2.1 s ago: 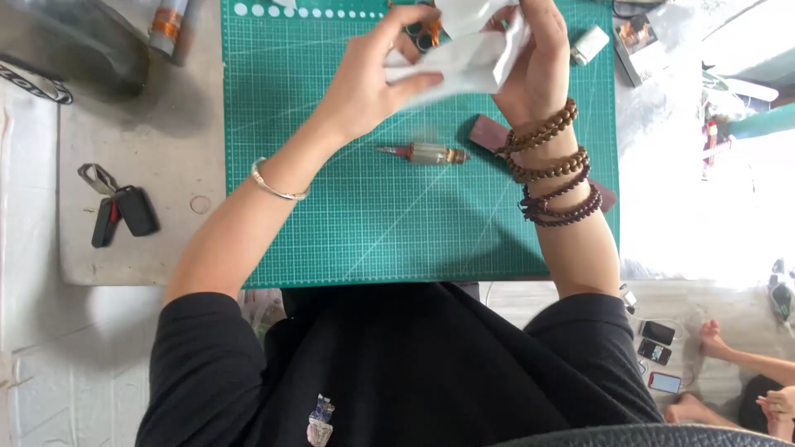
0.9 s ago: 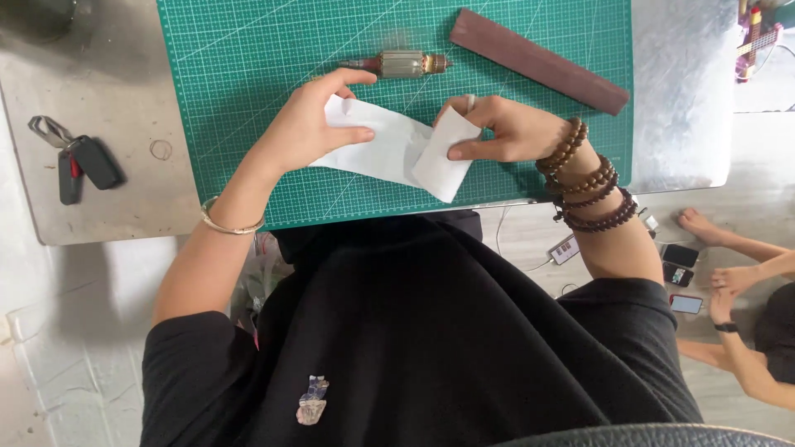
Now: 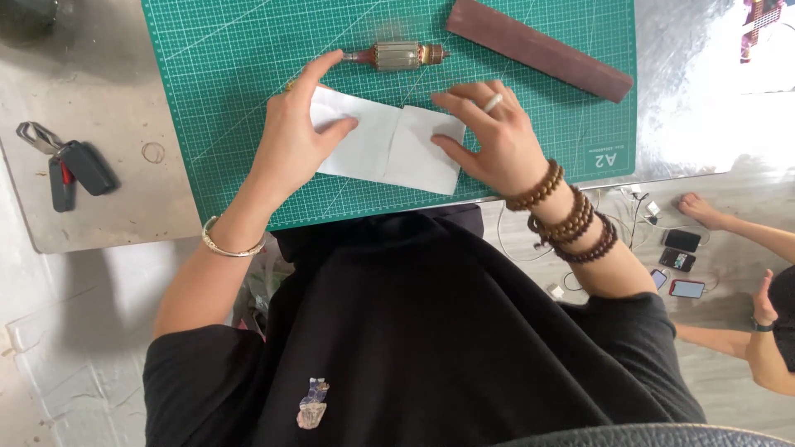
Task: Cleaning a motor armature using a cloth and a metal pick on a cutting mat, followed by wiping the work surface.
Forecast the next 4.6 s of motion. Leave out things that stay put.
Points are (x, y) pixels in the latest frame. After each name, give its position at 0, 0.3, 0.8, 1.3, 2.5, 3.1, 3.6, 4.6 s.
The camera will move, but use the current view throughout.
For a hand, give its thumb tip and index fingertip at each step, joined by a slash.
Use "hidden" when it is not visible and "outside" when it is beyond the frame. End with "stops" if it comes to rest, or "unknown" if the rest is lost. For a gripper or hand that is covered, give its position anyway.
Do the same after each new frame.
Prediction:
white cloth: (388, 143) (388, 146) (384, 152) (371, 149) (419, 154) (397, 134) (373, 47) (410, 41)
motor armature: (397, 56) (397, 56) (397, 56) (397, 56) (397, 56) (343, 27) (296, 28) (298, 41)
left hand: (354, 122)/(340, 56) (355, 125)/(347, 61) (353, 128)/(342, 65) (350, 129)/(334, 62) (397, 81)/(401, 26) (354, 48)/(342, 25) (306, 50)/(299, 25) (309, 59)/(304, 34)
right hand: (433, 134)/(436, 97) (427, 142)/(426, 124) (418, 148)/(410, 138) (406, 179)/(403, 137) (419, 194)/(414, 169) (411, 172)/(391, 152) (403, 82)/(369, 62) (458, 68)/(420, 43)

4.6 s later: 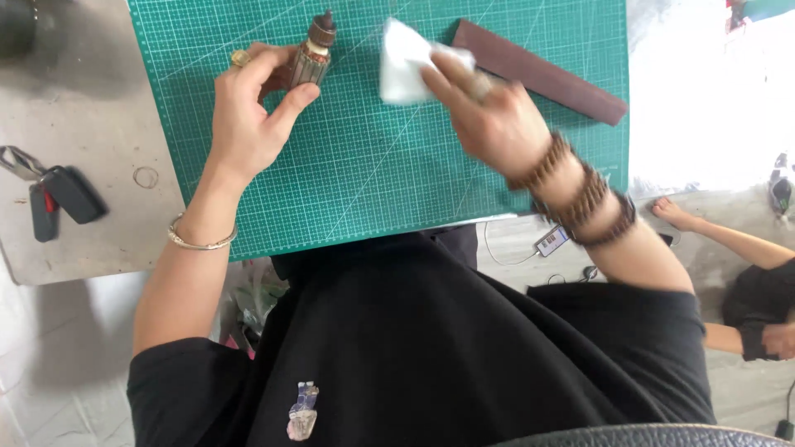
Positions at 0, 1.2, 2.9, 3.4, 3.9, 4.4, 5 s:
white cloth: (419, 65) outside (368, 21) (353, 24) (338, 26) (404, 21) (483, 16)
motor armature: (308, 67) (319, 78) (285, 69) (292, 71) (292, 75) (300, 72) (302, 71)
long reddish-brown sharpening stone: (540, 72) (586, 63) (576, 58) stops
left hand: (319, 85)/(311, 57) (323, 94)/(320, 68) (288, 88)/(285, 60) (298, 88)/(295, 62) (296, 94)/(293, 69) (303, 87)/(299, 60) (307, 85)/(302, 58)
right hand: (466, 91)/(430, 67) (475, 9)/outside (419, 38)/(369, 32) unknown

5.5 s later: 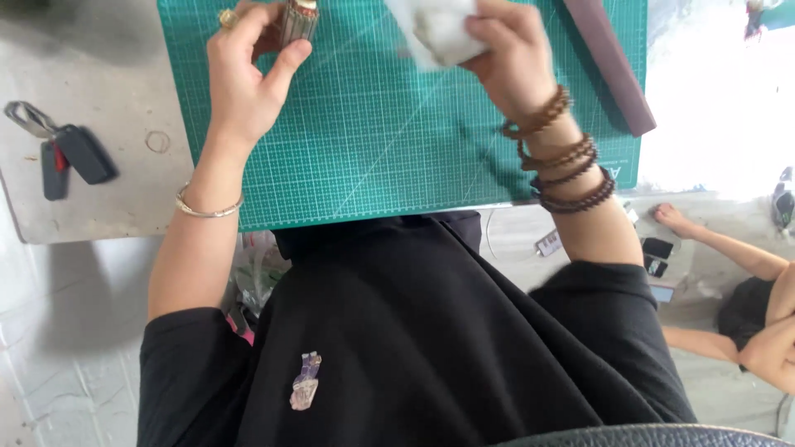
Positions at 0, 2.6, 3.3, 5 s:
white cloth: (437, 27) hidden (453, 5) hidden
motor armature: (298, 24) (277, 30) (281, 30) (274, 24)
left hand: (308, 38)/(304, 17) (285, 37)/(273, 1) (283, 36)/(268, 17) (272, 40)/(258, 17)

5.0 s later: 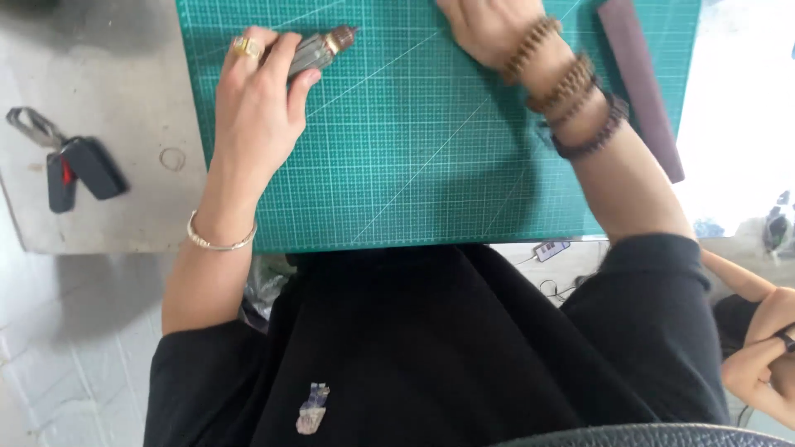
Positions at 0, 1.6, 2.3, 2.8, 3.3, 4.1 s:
white cloth: hidden (494, 101) (505, 27) (460, 26) (441, 64) (410, 126)
motor armature: (312, 53) (329, 56) (322, 52) (325, 55) (322, 36) (284, 37)
left hand: (309, 70)/(296, 45) (327, 61)/(316, 34) (320, 62)/(312, 40) (326, 61)/(317, 37) (319, 50)/(308, 22) (291, 42)/(278, 4)

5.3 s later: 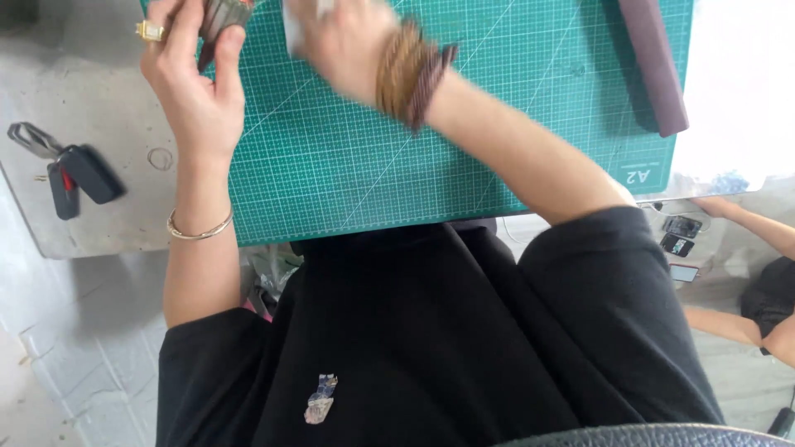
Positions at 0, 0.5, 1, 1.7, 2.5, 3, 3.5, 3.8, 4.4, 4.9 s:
white cloth: (302, 25) (378, 115) (388, 113) (431, 76) (433, 98) (464, 121) (325, 172) (479, 156) (390, 115) (406, 0)
motor armature: (225, 16) (222, 49) (224, 53) (269, 30) (269, 30) (269, 30) (266, 44) (267, 43) (269, 41) (268, 14)
left hand: (232, 23)/outside (245, 30)/(251, 35) (250, 30)/(257, 31) (411, 106)/(404, 65) (404, 90)/(416, 83) (327, 83)/(301, 28) (256, 45)/(268, 8) (249, 57)/(274, 32) (258, 54)/(264, 18) (262, 50)/(261, 12)
right hand: (288, 47)/outside (395, 143)/(372, 106) (405, 129)/(374, 113) (484, 55)/(466, 44) (488, 74)/(481, 51) (439, 183)/(450, 122) (324, 230)/(319, 181) (453, 199)/(462, 160) (369, 167)/(380, 117) (389, 80)/(388, 35)

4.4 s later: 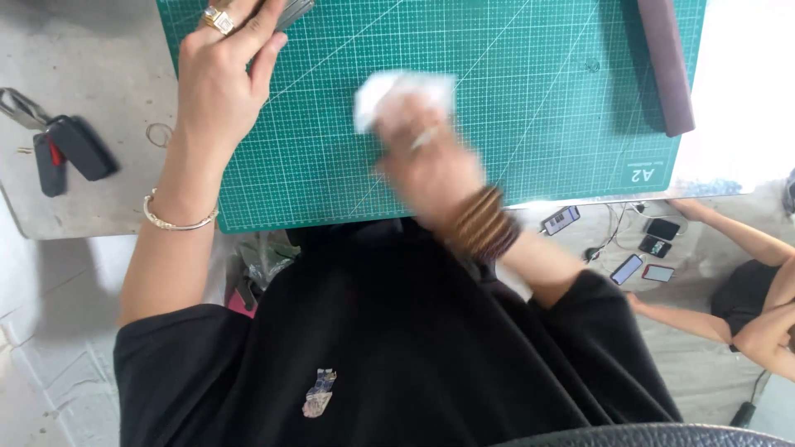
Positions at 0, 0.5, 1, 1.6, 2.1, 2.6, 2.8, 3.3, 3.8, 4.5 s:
white cloth: (404, 99) outside outside (489, 8) outside (497, 0) outside (398, 60) (433, 74) (482, 93)
motor armature: (289, 11) outside outside outside outside outside outside outside stops
right hand: (379, 153)/(394, 102) (405, 63)/(407, 16) outside (458, 58)/(463, 7) (478, 35)/outside (471, 48)/(474, 7) (478, 22)/outside (393, 119)/(379, 76) outside (495, 106)/(491, 99)

